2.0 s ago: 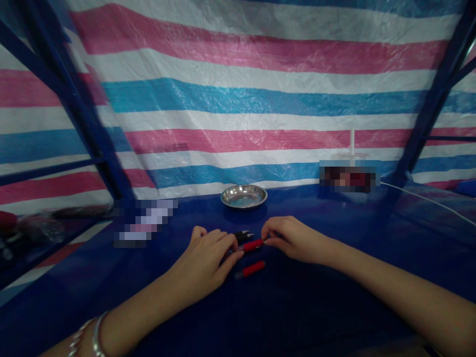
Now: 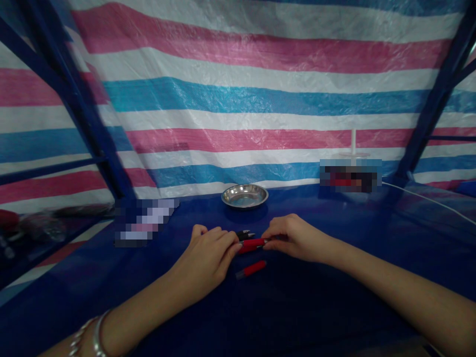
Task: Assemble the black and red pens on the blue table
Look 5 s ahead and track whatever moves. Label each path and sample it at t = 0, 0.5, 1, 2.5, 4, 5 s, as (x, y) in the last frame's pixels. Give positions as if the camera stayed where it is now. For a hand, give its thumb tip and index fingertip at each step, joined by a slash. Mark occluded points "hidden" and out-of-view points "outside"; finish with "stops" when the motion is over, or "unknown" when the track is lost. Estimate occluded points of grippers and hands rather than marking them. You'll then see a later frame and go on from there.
red pen barrel: (252, 243) (251, 240) (251, 241) (251, 237) (251, 237) (243, 230)
left hand: (241, 247)/(237, 252) (239, 245)/(237, 249) (239, 243)/(237, 249) (239, 245)/(238, 249) (239, 242)/(235, 256) (230, 225)/(225, 254)
right hand: (266, 247)/(262, 247) (264, 244)/(261, 242) (265, 245)/(264, 241) (264, 240)/(263, 239) (266, 236)/(267, 233) (264, 230)/(263, 230)

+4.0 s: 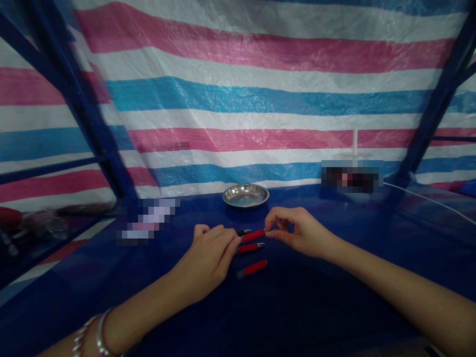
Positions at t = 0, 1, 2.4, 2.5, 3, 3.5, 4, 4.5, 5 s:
red pen barrel: (252, 236) (245, 229) (252, 235) (253, 235) (250, 232) (251, 233) (251, 234) (253, 236) (249, 241)
left hand: (240, 241)/(236, 255) (232, 224)/(227, 253) (240, 245)/(240, 250) (241, 244)/(240, 251) (238, 239)/(238, 250) (239, 239)/(238, 250) (240, 244)/(238, 253) stops
right hand: (268, 235)/(268, 233) (265, 229)/(264, 229) (260, 222)/(263, 229) (259, 224)/(262, 228) (260, 230)/(262, 227) (261, 220)/(261, 228) (261, 223)/(260, 224) (261, 222)/(261, 225) (265, 222)/(264, 224)

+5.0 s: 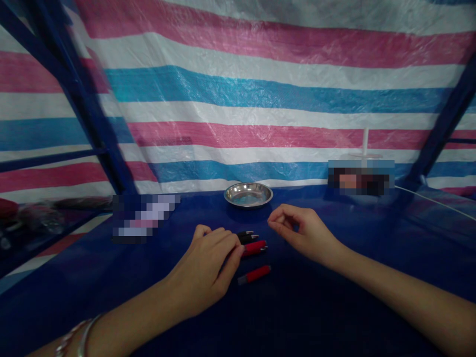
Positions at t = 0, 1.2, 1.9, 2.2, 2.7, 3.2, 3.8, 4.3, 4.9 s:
red pen barrel: (254, 246) (254, 266) stops
red pen barrel: (253, 252) (250, 252) (250, 249) (252, 239) (253, 238) (254, 243) (253, 244) (253, 253) (253, 248)
left hand: (242, 250)/(239, 260) (238, 252)/(239, 249) (237, 251)/(235, 253) (239, 244)/(238, 244) (240, 244)/(239, 244) (244, 252)/(242, 254) (244, 251)/(242, 254) (242, 260)/(242, 267) (242, 254)/(241, 260)
right hand: (271, 225)/(270, 227) (279, 238)/(276, 237) (268, 239)/(267, 238) (263, 243)/(262, 244) (265, 232)/(270, 248) (265, 235)/(272, 249) (265, 240)/(273, 253) (264, 250)/(269, 259) (264, 248)/(270, 251)

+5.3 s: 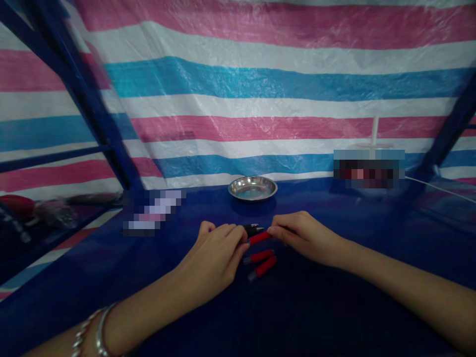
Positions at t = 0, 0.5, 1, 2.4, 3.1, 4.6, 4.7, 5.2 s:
red pen barrel: (258, 238) (258, 236) (259, 235) (260, 243) (259, 244) stops
left hand: (247, 244)/(247, 248) (246, 243)/(247, 248) (247, 244)/(247, 249) (248, 249)/(247, 254) (247, 251)/(247, 256) (250, 256)/(248, 262) stops
right hand: (269, 232)/(279, 243) (270, 232)/(274, 238) (271, 227)/(279, 239) (273, 235)/(267, 233) (275, 239)/(270, 241) (274, 244)/(270, 248) stops

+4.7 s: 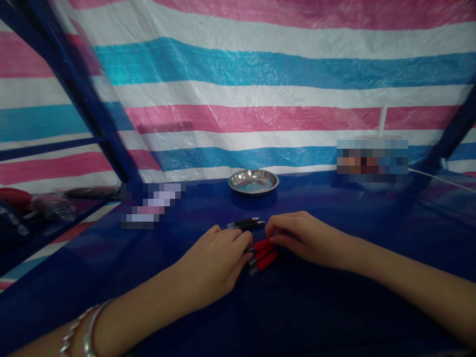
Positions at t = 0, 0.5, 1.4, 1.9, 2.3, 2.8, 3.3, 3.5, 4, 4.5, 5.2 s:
red pen barrel: (261, 245) (261, 243) (258, 235) (258, 233) (258, 232) (258, 232) (258, 230) (257, 230) (258, 240) (257, 246) (257, 246)
left hand: (250, 252)/(248, 257) (248, 251)/(246, 255) (244, 243)/(244, 242) (243, 241)/(243, 240) (244, 241)/(243, 239) (244, 241)/(243, 239) (243, 240)/(242, 239) (245, 239)/(243, 241) (245, 249)/(241, 251) (246, 252)/(245, 247) (238, 233)/(242, 230)
right hand: (275, 239)/(271, 243) (275, 239)/(271, 243) (271, 234)/(267, 232) (272, 235)/(270, 230) (272, 232)/(268, 228) (271, 232)/(268, 225) (274, 224)/(269, 222) (277, 222)/(273, 222) (280, 224)/(273, 228) (281, 228)/(274, 232) (284, 231)/(280, 235)

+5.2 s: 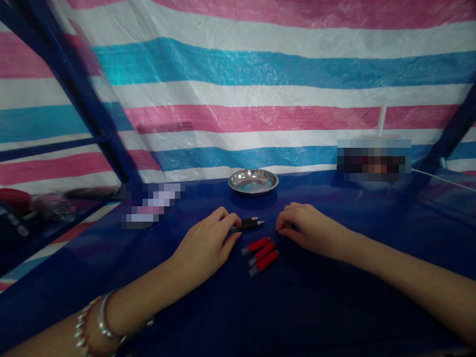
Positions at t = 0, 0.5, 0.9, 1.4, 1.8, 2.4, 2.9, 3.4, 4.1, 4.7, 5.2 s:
left hand: (238, 233)/(242, 229) (237, 232)/(241, 227) (238, 235)/(242, 227) (238, 238)/(241, 232) (240, 238)/(240, 234) (241, 233)/(240, 232) (249, 236)/(248, 231) (249, 236)/(247, 240) stops
right hand: (284, 230)/(280, 234) (283, 230)/(278, 231) (282, 227)/(277, 230) (282, 228)/(277, 230) (281, 229)/(276, 231) (274, 228)/(270, 224) (272, 225)/(275, 233) (272, 224)/(274, 231) (273, 225)/(272, 231) (272, 226)/(277, 235) (271, 221)/(268, 220)

